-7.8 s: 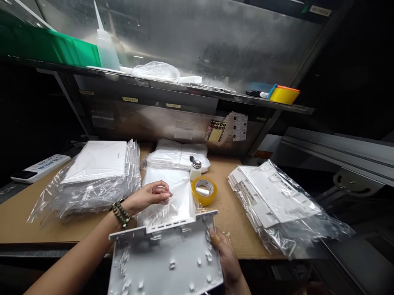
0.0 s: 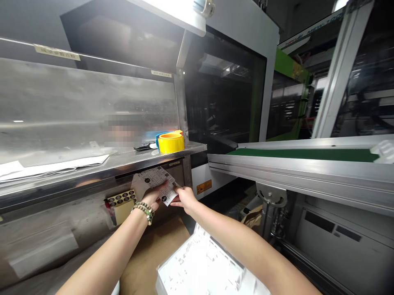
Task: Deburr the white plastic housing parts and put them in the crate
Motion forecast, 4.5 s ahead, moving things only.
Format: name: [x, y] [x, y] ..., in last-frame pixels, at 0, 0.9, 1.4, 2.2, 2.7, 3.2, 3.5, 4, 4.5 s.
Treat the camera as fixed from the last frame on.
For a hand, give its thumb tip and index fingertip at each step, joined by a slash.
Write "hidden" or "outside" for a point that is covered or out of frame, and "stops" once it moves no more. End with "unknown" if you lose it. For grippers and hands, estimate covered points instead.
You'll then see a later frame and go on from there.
grey label with black dot: [170, 195] [171, 193] [173, 190] [180, 188] [178, 211] outside outside outside hidden
left hand: [165, 179]/[165, 181] [169, 178]/[169, 180] [166, 181]/[167, 182] [162, 184]/[163, 185] [148, 250]/[146, 246] unknown
right hand: [173, 185]/[171, 188] [175, 183]/[173, 187] [173, 186]/[171, 189] [177, 187]/[176, 189] [157, 239]/[146, 243] [187, 280]/[174, 283] outside outside unknown

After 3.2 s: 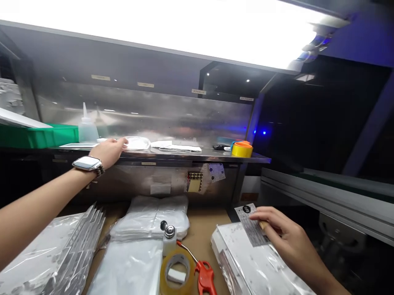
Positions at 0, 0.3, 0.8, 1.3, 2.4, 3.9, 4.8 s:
grey label with black dot: [251, 225] [277, 262] [273, 286] [196, 288] outside outside outside
small clear plastic pouch: hidden hidden [116, 135] [131, 273] outside outside outside
right hand: [261, 222]/[252, 221] [290, 261]/[276, 253] [290, 293]/[273, 277] outside/[198, 287] outside outside outside

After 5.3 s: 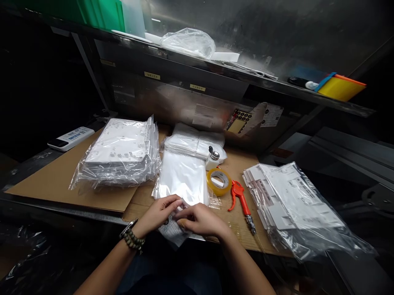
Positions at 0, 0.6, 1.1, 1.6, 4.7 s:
small clear plastic pouch: [174, 229] [189, 228] [186, 232] [184, 224] outside
left hand: [182, 200]/[184, 207] [188, 200]/[194, 203] [190, 208]/[193, 205] [174, 200]/[176, 201] outside
right hand: [183, 222]/[174, 218] [195, 204]/[194, 207] [192, 208]/[188, 204] unknown

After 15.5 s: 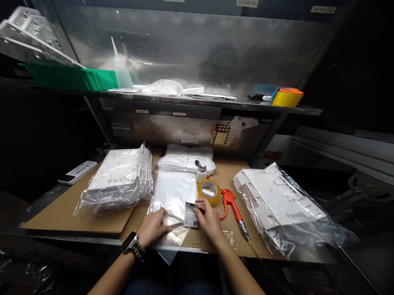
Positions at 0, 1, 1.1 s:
grey label with black dot: [191, 215] [179, 217] [179, 222]
small clear plastic pouch: [173, 239] [174, 223] [176, 225]
left hand: [170, 228]/[168, 218] [173, 220]/[168, 214] [174, 214]/[172, 215]
right hand: [195, 209]/[195, 204] [182, 211]/[180, 205] [181, 215]/[178, 210]

